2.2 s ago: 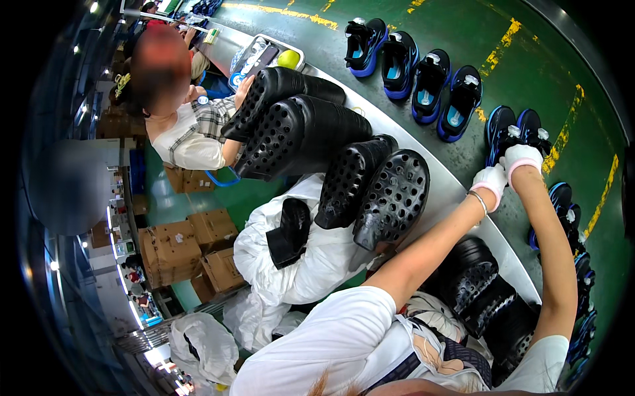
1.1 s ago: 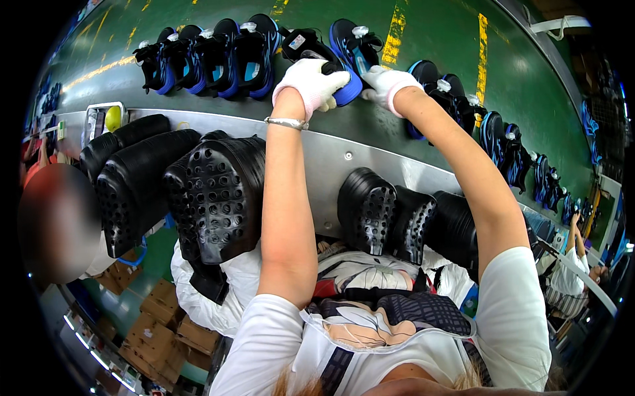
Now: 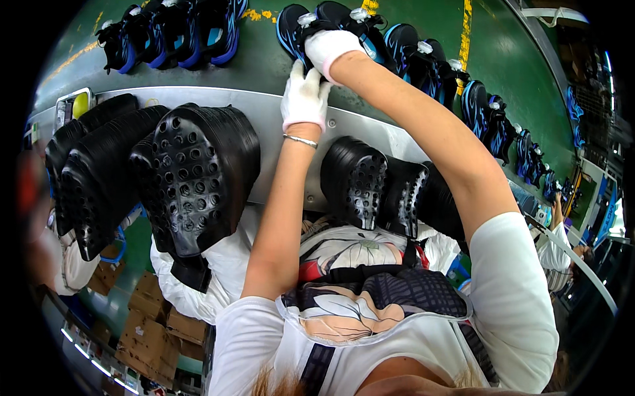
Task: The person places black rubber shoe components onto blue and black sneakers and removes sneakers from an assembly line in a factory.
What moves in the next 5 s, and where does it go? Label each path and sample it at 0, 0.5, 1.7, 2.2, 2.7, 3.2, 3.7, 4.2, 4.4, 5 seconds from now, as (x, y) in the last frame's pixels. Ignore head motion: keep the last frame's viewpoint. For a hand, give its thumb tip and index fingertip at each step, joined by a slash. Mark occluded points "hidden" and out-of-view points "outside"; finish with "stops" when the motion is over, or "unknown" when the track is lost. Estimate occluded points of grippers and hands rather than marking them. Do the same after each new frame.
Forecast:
black and blue sneaker: (298, 38) (294, 35) (415, 61) (415, 61) (415, 61) (415, 61) (415, 61) (415, 61) (415, 61) (344, 18)
black perforated shoe insert: (319, 34) (348, 77) (417, 186) (423, 200) stops
black perforated shoe insert: hidden hidden (527, 231) (513, 217) (513, 213) (513, 210) (541, 224) (481, 185) (419, 138) (379, 62)
left hand: (328, 82)/(318, 72) (324, 74)/(314, 62) (366, 209)/(382, 177) (374, 200)/(370, 175) (371, 197)/(370, 176) (365, 196)/(360, 175) (381, 179)/(377, 148) (461, 123)/(461, 99) (374, 81)/(377, 65) (351, 72)/(352, 60)
right hand: (324, 61)/(317, 49) (393, 83)/(384, 65) (420, 237)/(417, 222) (504, 233)/(511, 222) (505, 229)/(514, 216) (505, 225)/(514, 210) (520, 242)/(535, 227) (487, 228)/(477, 173) (437, 187)/(426, 149) (385, 69)/(400, 65)

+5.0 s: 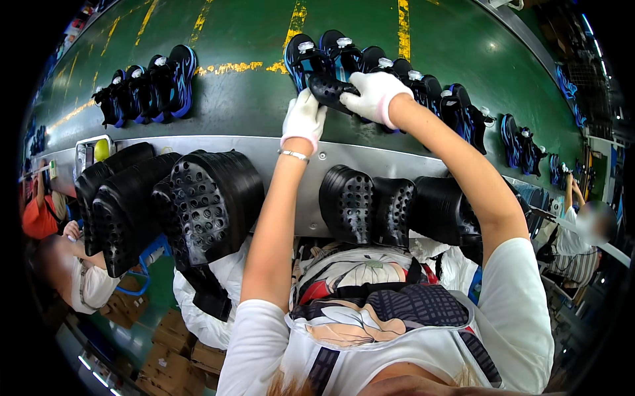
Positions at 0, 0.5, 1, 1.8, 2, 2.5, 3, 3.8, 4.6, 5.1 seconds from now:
black and blue sneaker: (304, 61) (296, 63) (287, 65) (282, 64) (291, 54) (267, 64) (296, 52) hidden (239, 72) (239, 72)
black and blue sneaker: (340, 54) (340, 54) (340, 54) (340, 54) (340, 54) (340, 54) (340, 54) (340, 54) (340, 54) (284, 61)
black perforated shoe insert: (334, 93) (312, 63) hidden hidden hidden hidden hidden hidden hidden hidden
black perforated shoe insert: hidden hidden hidden hidden hidden hidden (518, 223) (518, 175) (364, 111) (339, 92)
left hand: (323, 107)/(322, 96) (322, 101)/(317, 97) (319, 103)/(314, 102) (309, 96)/(301, 94) (306, 103)/(304, 94) (277, 92)/(267, 83) (299, 73)/(292, 54) (507, 154)/(495, 153) (365, 119)/(367, 123) (303, 90)/(298, 87)
right hand: (344, 98)/(361, 91) (315, 79)/(317, 73) (306, 78)/(305, 74) (295, 77)/(291, 70) (290, 74)/(287, 66) (513, 180)/(510, 174) (513, 246)/(518, 237) (519, 221)/(524, 203) (385, 139)/(399, 136) (347, 105)/(370, 104)

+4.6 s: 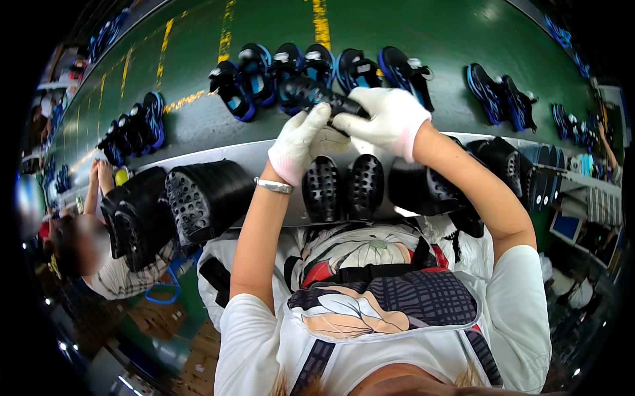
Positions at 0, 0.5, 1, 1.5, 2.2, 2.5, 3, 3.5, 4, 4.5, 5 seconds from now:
black and blue sneaker: (258, 74) (261, 72) (270, 80) (274, 80) (241, 96) (231, 93) (233, 90) (223, 95) stops
black perforated shoe insert: (319, 99) (304, 88) (278, 81) hidden hidden hidden hidden hidden hidden hidden hidden
black perforated shoe insert: (501, 166) (501, 166) (501, 166) (501, 166) (501, 166) (501, 166) (491, 161) (493, 160) (492, 123) (304, 92) (285, 94)
left hand: (321, 106)/(332, 109) (285, 93)/(280, 92) (307, 105)/(302, 95) (306, 103)/(302, 105) (263, 107)/(253, 97) (258, 110)/(249, 95) (271, 117)/(264, 105) (289, 128)/(286, 118) (371, 92)/(364, 69) (284, 82)/(314, 66) (264, 81)/(283, 73)
right hand: (338, 119)/(361, 114) (310, 98)/(337, 92) (286, 86)/(306, 76) (280, 89)/(288, 83) (338, 67)/(342, 59) (542, 157)/(540, 150) (509, 188)/(511, 175) (509, 185)/(515, 179) (518, 172)/(530, 147) (366, 133)/(359, 101) (304, 107)/(323, 100)

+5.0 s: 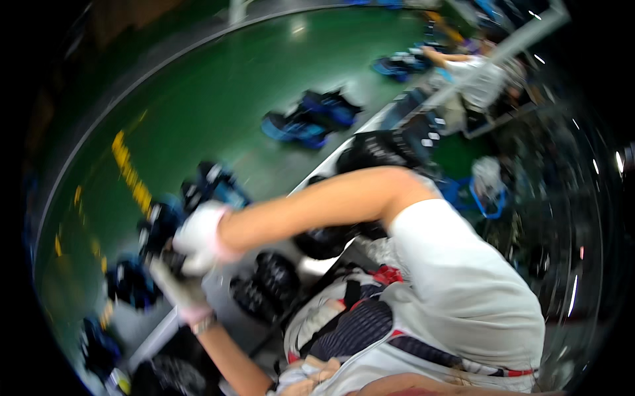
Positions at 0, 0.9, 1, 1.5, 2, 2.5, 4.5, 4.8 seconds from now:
black and blue sneaker: (154, 240) (145, 264) (145, 262) (145, 263) (142, 265) (135, 272) (132, 289) (132, 289)
black perforated shoe insert: (174, 261) (156, 257) (155, 255) hidden hidden hidden hidden hidden
black perforated shoe insert: hidden hidden hidden hidden hidden hidden (223, 276) (191, 297)
left hand: (152, 268)/(159, 248) (182, 262)/(176, 260) (183, 261)/(178, 260) (183, 258)/(182, 259) (179, 260)/(179, 262) (151, 263)/(152, 269) (211, 283)/(219, 241) (188, 299)/(186, 276)
right hand: (190, 273)/(198, 253) (161, 257)/(162, 240) (163, 257)/(162, 247) (158, 263)/(157, 260) (150, 261)/(149, 256) (227, 212)/(230, 198) (267, 270)/(244, 256) (229, 301)/(222, 273)

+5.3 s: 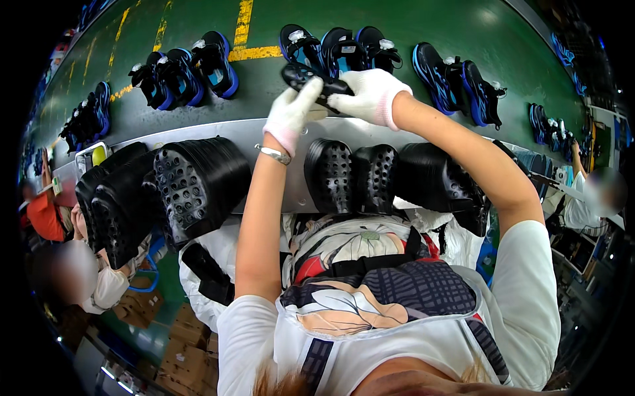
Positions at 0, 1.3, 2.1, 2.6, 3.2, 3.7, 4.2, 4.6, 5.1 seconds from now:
black and blue sneaker: (302, 51) (296, 58) (264, 61) (222, 65) stops
black perforated shoe insert: hidden hidden hidden (498, 162) (498, 164) (526, 154) (346, 154) (295, 134) (325, 88)
left hand: (317, 79)/(320, 87) (315, 92)/(315, 89) (280, 99)/(273, 78) (282, 105)/(277, 93) (292, 117)/(286, 107) (277, 115)/(270, 103) (274, 112)/(330, 98) (251, 98)/(263, 79) (273, 67)/(287, 55)
right hand: (333, 102)/(350, 99) (309, 61)/(306, 57) (526, 192)/(526, 188) (499, 184)/(501, 173) (499, 183)/(503, 177) (522, 184)/(533, 169) (391, 187)/(386, 148) (311, 155)/(325, 124) (349, 111)/(366, 91)

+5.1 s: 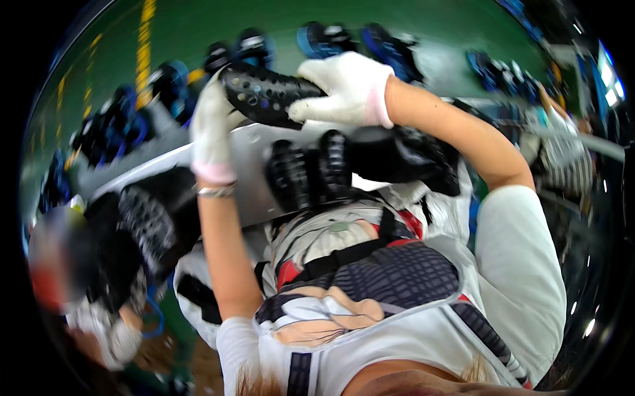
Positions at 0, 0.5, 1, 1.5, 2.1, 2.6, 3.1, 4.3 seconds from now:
black and blue sneaker: (219, 61) (219, 61) (219, 61) (219, 61) (219, 61) (219, 61) (219, 61) (259, 67)
black perforated shoe insert: (270, 96) (482, 134) (470, 122) (471, 121) hidden hidden hidden hidden
black perforated shoe insert: (289, 176) (289, 176) (289, 176) (289, 170) (293, 183) (316, 173) (271, 134) hidden
left hand: (213, 89)/(227, 72) (242, 103)/(234, 96) (240, 127)/(233, 116) (300, 204)/(295, 184) (298, 229)/(284, 213) (261, 204)/(276, 134) (236, 105)/(250, 109) (292, 102)/(287, 103)
right hand: (298, 113)/(314, 88) (488, 152)/(497, 154) (468, 140)/(477, 144) (477, 131)/(483, 132) (453, 111)/(445, 101) (362, 157)/(311, 156) (294, 160)/(312, 133) (277, 83)/(273, 78)

